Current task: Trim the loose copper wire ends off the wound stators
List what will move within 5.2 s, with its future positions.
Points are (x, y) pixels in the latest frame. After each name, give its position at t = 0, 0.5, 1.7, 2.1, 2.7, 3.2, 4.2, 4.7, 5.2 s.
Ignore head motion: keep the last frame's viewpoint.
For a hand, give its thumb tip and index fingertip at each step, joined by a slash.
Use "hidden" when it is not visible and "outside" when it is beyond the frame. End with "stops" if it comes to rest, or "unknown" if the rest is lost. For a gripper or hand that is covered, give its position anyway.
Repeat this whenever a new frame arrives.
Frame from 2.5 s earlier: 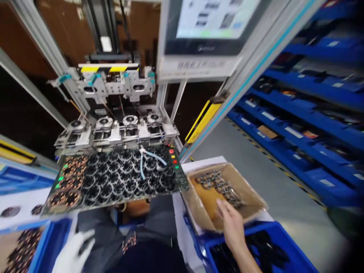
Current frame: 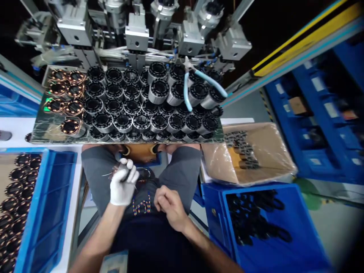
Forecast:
copper-wound stator: (121, 171) (142, 174) (144, 192) (142, 188) (146, 188) (150, 185) (153, 191) (154, 195) (162, 196)
left hand: (133, 169)/(135, 170) (145, 177)/(152, 169) (154, 193)/(148, 181) (148, 189)/(148, 182) (157, 194)/(153, 174) (152, 182)/(151, 180) unknown
right hand: (156, 196)/(155, 204) (153, 185)/(158, 199) (158, 171)/(159, 176) (160, 181)/(154, 184) (157, 187)/(161, 195) (163, 182)/(152, 176) (158, 186)/(165, 194) (162, 194)/(170, 200) unknown

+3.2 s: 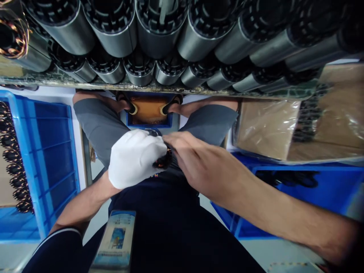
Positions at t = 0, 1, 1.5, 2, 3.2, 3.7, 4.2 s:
copper-wound stator: (163, 157) (165, 164) (166, 168) (177, 169) (172, 169) (123, 153) (44, 140)
copper-wound stator: (20, 44) (20, 44) (20, 44) (20, 44) (20, 44) (22, 45) (39, 204)
right hand: (182, 154)/(167, 145) (176, 162)/(187, 173) (179, 172)/(190, 178) unknown

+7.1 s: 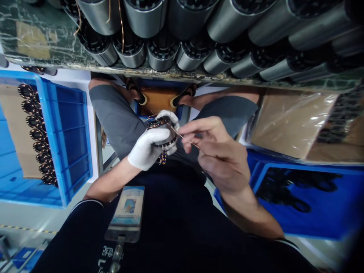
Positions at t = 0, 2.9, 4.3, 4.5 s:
copper-wound stator: (163, 133) (184, 160) (177, 144) (178, 126)
left hand: (175, 133)/(174, 125) (194, 161)/(195, 158) (182, 155)/(187, 139) (176, 140)/(175, 96)
right hand: (194, 156)/(203, 169) (202, 155)/(212, 167) (211, 148)/(212, 149) (186, 151)/(197, 133)

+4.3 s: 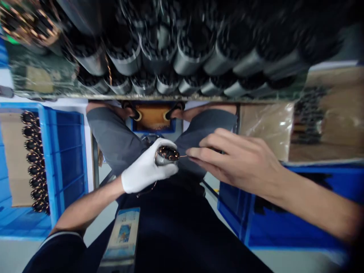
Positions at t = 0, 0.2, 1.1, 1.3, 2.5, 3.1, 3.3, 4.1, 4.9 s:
copper-wound stator: (167, 155) (163, 139) outside stops
copper-wound stator: (17, 23) (17, 23) (33, 38) (15, 38) (110, 146) (139, 145) (138, 141) (153, 158) (147, 163)
left hand: (172, 166)/(174, 149) (162, 151)/(151, 117) (60, 57)/(30, 33) (31, 42)/(2, 28) (148, 152)/(128, 131) (149, 144)/(153, 138) (149, 137)/(150, 135) (173, 164)/(158, 135) (161, 166)/(159, 155)
right hand: (195, 157)/(196, 157) (170, 160)/(171, 145) unknown

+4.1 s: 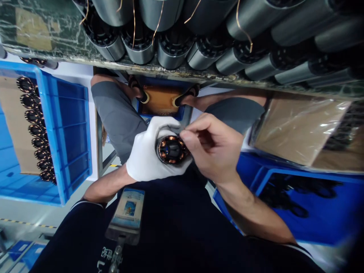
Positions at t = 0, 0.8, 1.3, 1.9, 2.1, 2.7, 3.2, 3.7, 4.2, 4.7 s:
copper-wound stator: (171, 149) (165, 155) (171, 166) (180, 149) (181, 156) (193, 162) (195, 167) (188, 150) hidden hidden
left hand: (190, 157)/(179, 123) (177, 158)/(178, 147) (177, 163)/(182, 156) unknown
right hand: (179, 130)/(184, 140) (190, 149)/(182, 152) (181, 158)/(192, 164) (190, 155)/(199, 161) (192, 160)/(198, 171) (197, 170)/(211, 176) (204, 181)/(219, 181) (192, 159)/(196, 150) unknown

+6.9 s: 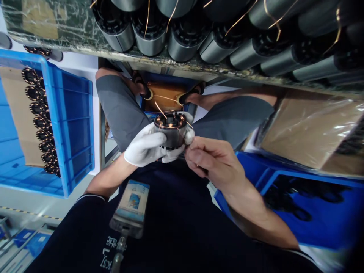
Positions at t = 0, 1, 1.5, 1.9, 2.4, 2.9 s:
copper-wound stator: (170, 130) (152, 117) (165, 152) (162, 147) (174, 153) (183, 145)
left hand: (171, 137)/(188, 118) (176, 126)/(166, 105) (186, 157)/(175, 135) (178, 155)/(178, 142) (174, 152)/(178, 145) (178, 139)/(175, 162)
right hand: (185, 152)/(197, 169) (182, 152)/(184, 158) (174, 135)/(178, 136) (188, 152)/(184, 150) (184, 151)/(173, 142) (193, 159)/(207, 167)

